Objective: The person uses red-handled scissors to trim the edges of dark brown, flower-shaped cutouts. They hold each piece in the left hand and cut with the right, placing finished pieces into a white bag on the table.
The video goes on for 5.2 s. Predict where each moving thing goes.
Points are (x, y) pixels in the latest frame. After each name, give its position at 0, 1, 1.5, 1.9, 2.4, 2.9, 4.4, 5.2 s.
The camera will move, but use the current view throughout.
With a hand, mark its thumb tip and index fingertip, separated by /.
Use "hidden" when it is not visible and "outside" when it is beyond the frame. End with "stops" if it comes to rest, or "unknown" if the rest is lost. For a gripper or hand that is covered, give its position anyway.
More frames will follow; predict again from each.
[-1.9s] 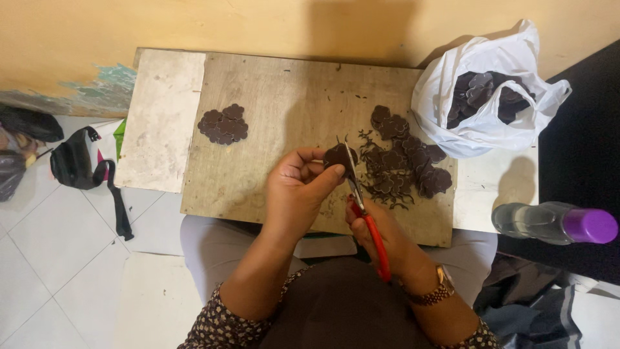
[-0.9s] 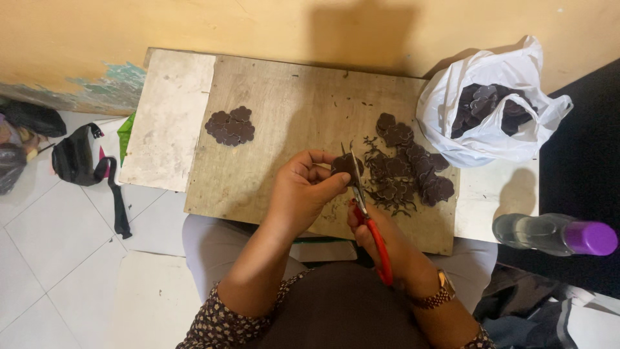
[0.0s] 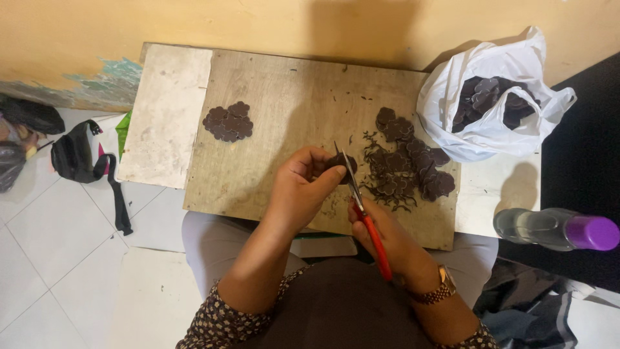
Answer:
red-handled scissors: (362, 210) (367, 212) stops
dark brown flower-shaped cutout: (340, 167) (346, 171) (351, 177) (350, 177) (357, 181) (360, 183) (361, 190) (356, 194)
left hand: (342, 169)/(340, 162) (349, 176)/(347, 171) (353, 184)/(349, 176) (353, 183)/(349, 175) (358, 187)/(355, 181) (361, 186)/(358, 182) (360, 187)/(356, 184) (355, 186)/(355, 186)
right hand: (354, 226)/(354, 224) (361, 228)/(353, 226) (365, 240)/(354, 224) (367, 236)/(357, 223) (376, 243)/(350, 222) (381, 240)/(354, 215) (368, 233)/(357, 226) (368, 231)/(360, 230)

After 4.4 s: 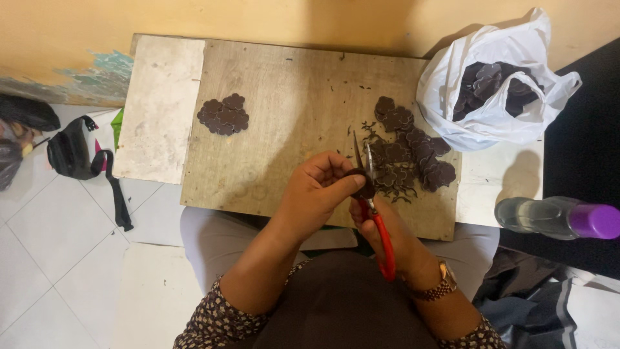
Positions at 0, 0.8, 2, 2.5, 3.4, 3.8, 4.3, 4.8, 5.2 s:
dark brown flower-shaped cutout: (359, 182) (355, 186) (356, 175) (353, 176) (353, 179) (351, 180) (343, 179) (355, 162) (351, 166)
left hand: (358, 179)/(355, 176) (354, 178)/(354, 178) (356, 171)/(351, 150) (356, 174)/(347, 151) (355, 176)/(345, 159) (354, 176)/(344, 159) (348, 176)/(339, 156) (356, 165)/(359, 167) (355, 171)/(356, 170)
right hand: (368, 226)/(357, 219) (368, 224)/(359, 223) (376, 222)/(356, 214) (371, 225)/(358, 208) (370, 228)/(358, 222) (372, 220)/(361, 226) (368, 221)/(364, 229) (368, 210)/(363, 219) (370, 215)/(360, 221)

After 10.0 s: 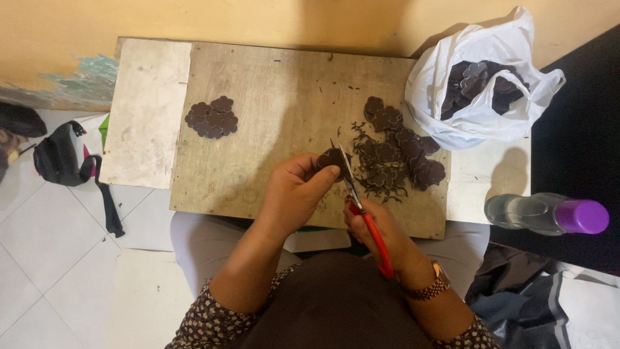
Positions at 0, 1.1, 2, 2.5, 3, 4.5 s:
dark brown flower-shaped cutout: (332, 162) (332, 168) (339, 170) (340, 168) (344, 174) (354, 178)
left hand: (334, 169)/(338, 171) (335, 176)/(339, 178) (344, 177)/(344, 171) (343, 175)/(343, 169) (345, 178)/(349, 176) (355, 183)/(354, 174)
right hand: (355, 218)/(353, 225) (357, 224)/(351, 228) (359, 225)/(345, 223) (360, 224)/(348, 224) (368, 229)/(347, 224) (364, 221)/(347, 216)

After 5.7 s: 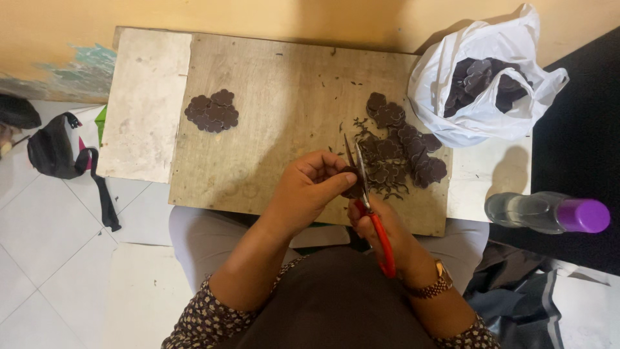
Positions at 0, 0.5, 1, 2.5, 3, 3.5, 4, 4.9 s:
dark brown flower-shaped cutout: (351, 181) (346, 183) (338, 182) (331, 176) (331, 173) (341, 163) (338, 165) (344, 163)
left hand: (350, 176)/(350, 173) (345, 174)/(347, 172) (340, 172)/(343, 169) (341, 179)/(329, 158) (340, 175)/(330, 156) (345, 166)/(345, 171) (343, 167)/(342, 171) (345, 169)/(350, 168)

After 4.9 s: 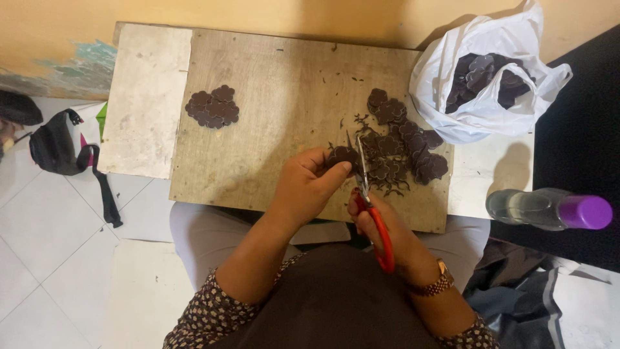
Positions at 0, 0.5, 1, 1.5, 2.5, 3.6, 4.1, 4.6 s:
left hand: (345, 165)/(350, 164) (346, 168)/(348, 167) (348, 169)/(351, 168) (342, 170)/(346, 170) (338, 170)/(342, 171) (340, 169)/(343, 171) (341, 174)/(343, 175) (345, 175)/(346, 174)
right hand: (358, 213)/(351, 215) (365, 217)/(346, 216) (360, 214)/(354, 216) (362, 219)/(359, 222) (361, 220)/(357, 224) (359, 217)/(353, 222) (358, 223)/(349, 221) (359, 229)/(345, 221)

